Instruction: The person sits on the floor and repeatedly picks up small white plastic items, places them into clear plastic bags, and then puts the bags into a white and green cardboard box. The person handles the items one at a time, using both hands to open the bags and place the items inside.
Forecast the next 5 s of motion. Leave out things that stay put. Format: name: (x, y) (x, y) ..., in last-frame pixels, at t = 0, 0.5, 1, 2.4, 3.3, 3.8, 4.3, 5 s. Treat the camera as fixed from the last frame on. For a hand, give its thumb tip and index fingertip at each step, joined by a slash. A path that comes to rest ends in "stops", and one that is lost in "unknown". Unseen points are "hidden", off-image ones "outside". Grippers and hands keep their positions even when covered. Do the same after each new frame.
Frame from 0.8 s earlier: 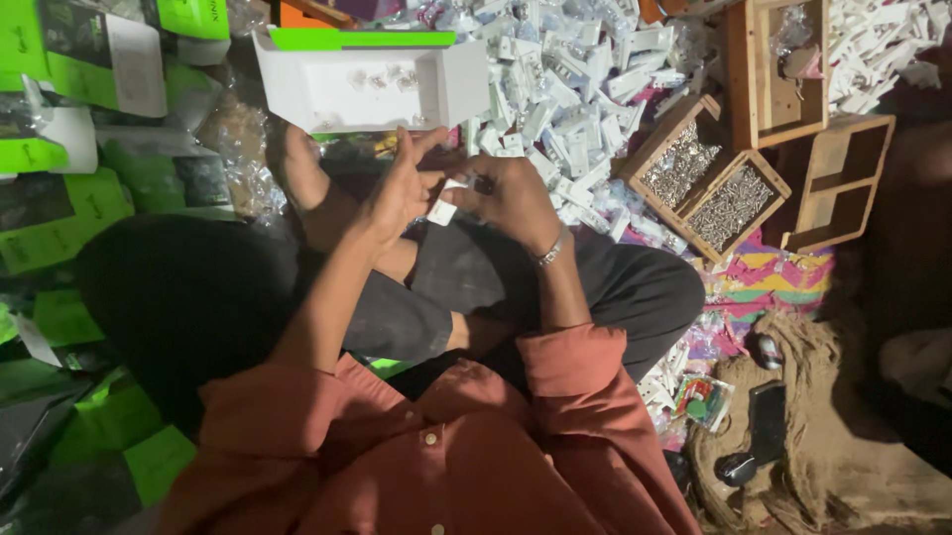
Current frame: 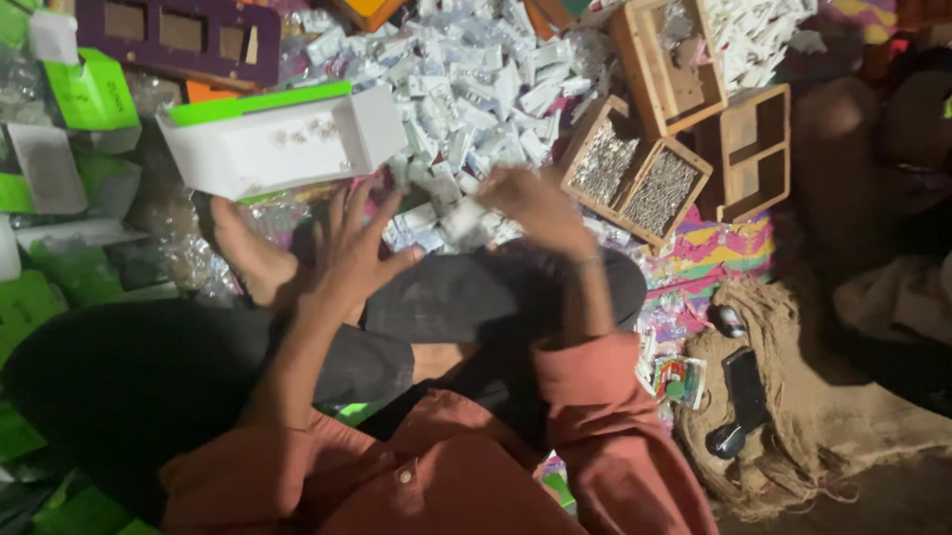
small white plastic piece: hidden hidden hidden hidden (365, 217) (370, 237) (369, 237) (350, 234)
left hand: (412, 252)/(395, 196) (348, 261)/(349, 218) outside unknown
right hand: (484, 196)/(487, 198) (520, 127)/(528, 101) (491, 153)/(496, 140) (437, 223)/(435, 210) (407, 235)/(406, 220) (395, 245)/(389, 230) (389, 246)/(390, 238) (386, 245)/(391, 231)

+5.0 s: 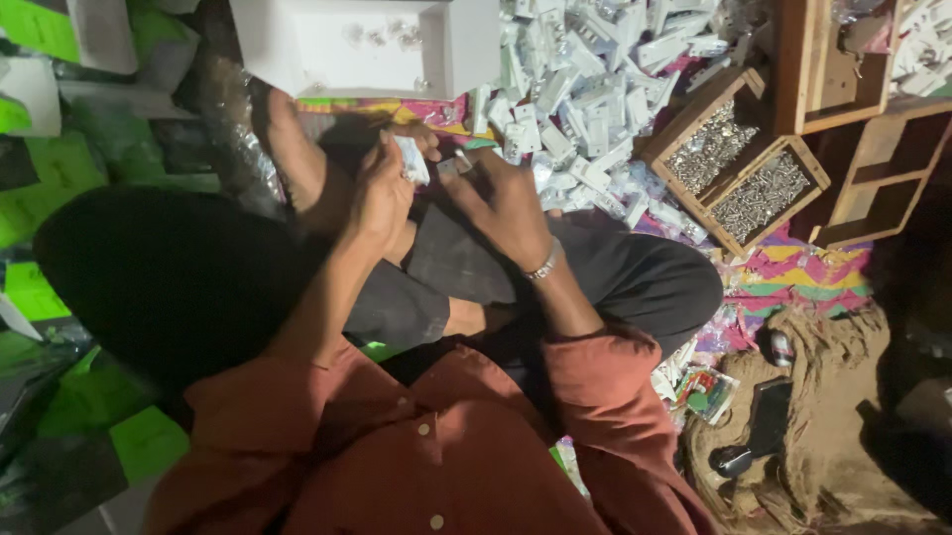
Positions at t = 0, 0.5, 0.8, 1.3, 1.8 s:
small white plastic piece: (411, 159) (428, 174) (424, 155) (421, 152) (429, 153)
left hand: (384, 135)/(417, 141) (415, 150)/(437, 155) (449, 164)/(441, 153) (434, 154)/(421, 124) (444, 155)/(437, 137)
right hand: (449, 181)/(457, 168) (441, 187)/(446, 179) (443, 174)/(453, 164) (442, 164)/(450, 151) (449, 156)/(456, 158)

